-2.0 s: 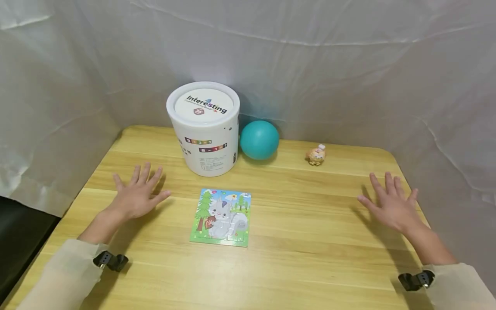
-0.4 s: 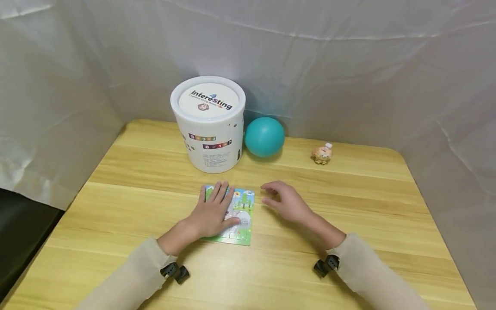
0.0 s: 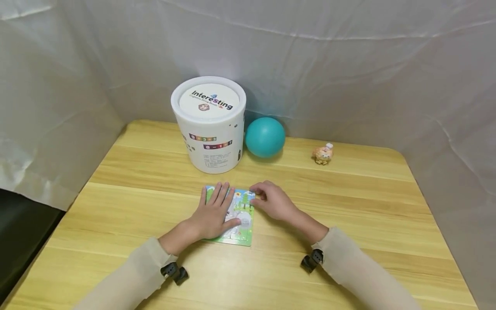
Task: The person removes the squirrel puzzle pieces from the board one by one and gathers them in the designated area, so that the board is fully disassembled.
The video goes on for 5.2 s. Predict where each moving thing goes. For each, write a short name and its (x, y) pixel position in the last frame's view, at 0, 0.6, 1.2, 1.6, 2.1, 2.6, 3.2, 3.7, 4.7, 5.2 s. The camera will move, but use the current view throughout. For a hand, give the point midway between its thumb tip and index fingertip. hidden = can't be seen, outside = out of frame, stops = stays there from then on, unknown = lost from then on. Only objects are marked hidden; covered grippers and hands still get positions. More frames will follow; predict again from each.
puzzle corner piece with sun and trees: (244, 200) (243, 200) (244, 199) (244, 199) (245, 198) (254, 194) (307, 192) (341, 199) (356, 204) (356, 205)
right hand: (252, 196) (250, 197) (250, 193) (250, 194) (249, 193) (261, 187) (313, 184) (347, 191) (360, 197) (351, 192)

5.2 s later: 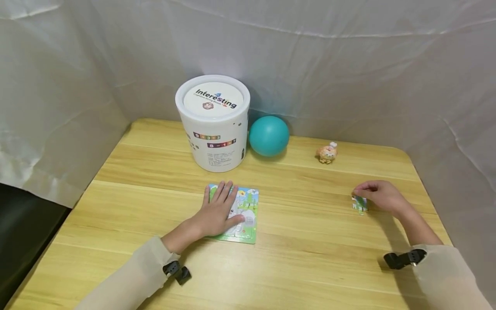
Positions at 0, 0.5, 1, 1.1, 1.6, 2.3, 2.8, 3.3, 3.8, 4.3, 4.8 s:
puzzle edge piece with blue sky and squirrel ear: hidden (231, 197) (231, 197) (231, 197) (231, 197) (231, 197) (231, 197) (231, 197) (232, 197) (232, 195) (240, 193)
left hand: (242, 201) (233, 199) (226, 200) stops
right hand: (355, 191) (318, 186) (278, 188) (272, 189) (251, 194) (244, 199) (244, 199) (243, 199) (243, 200) (243, 198) (251, 194)

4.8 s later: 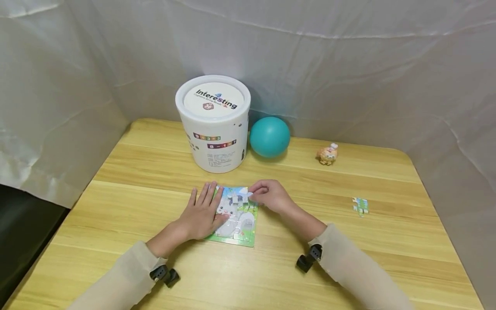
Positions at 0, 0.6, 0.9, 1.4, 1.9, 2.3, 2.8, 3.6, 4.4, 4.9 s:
puzzle edge piece with blue sky and squirrel ear: (240, 194) (287, 186) (306, 186) (331, 192) (336, 198) stops
right hand: (251, 195) (298, 189) (316, 188) (342, 194) (347, 199) (347, 198) (325, 190) (261, 191) (229, 201) (225, 202)

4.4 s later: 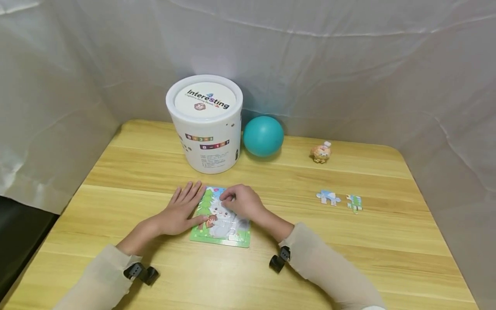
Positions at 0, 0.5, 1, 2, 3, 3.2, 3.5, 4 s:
puzzle corner piece with green treetop: (208, 197) (208, 197) (208, 197) (211, 194) (280, 183) (292, 185) (303, 186) (308, 191)
right hand: (223, 202) (220, 203) (219, 203) (221, 197) (287, 187) (299, 187) (310, 188) (314, 194)

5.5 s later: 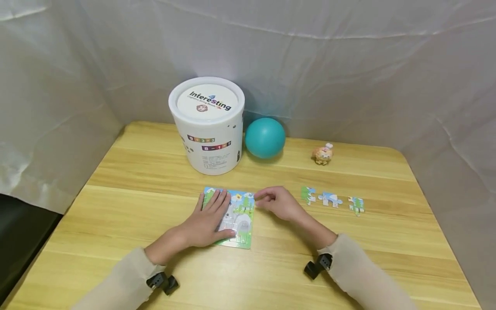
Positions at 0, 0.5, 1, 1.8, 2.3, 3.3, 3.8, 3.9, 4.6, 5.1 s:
puzzle edge piece with squirrel tail and grass: (243, 220) (243, 220) (243, 219) (242, 220) (242, 219) (241, 217) (259, 210) (266, 209) (316, 208) (350, 218)
right hand: (257, 201) (249, 206) (249, 212) (249, 212) (249, 211) (249, 209) (266, 203) (274, 202) (324, 202) (359, 211)

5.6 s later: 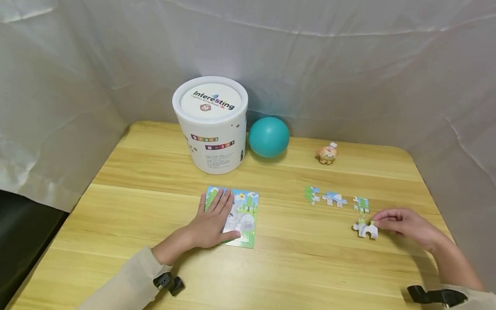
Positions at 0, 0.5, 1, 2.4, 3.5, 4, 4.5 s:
left hand: (239, 213) (239, 214) (238, 214) (220, 209) (221, 212) unknown
right hand: (376, 222) (373, 223) (370, 219) (267, 202) (233, 207) stops

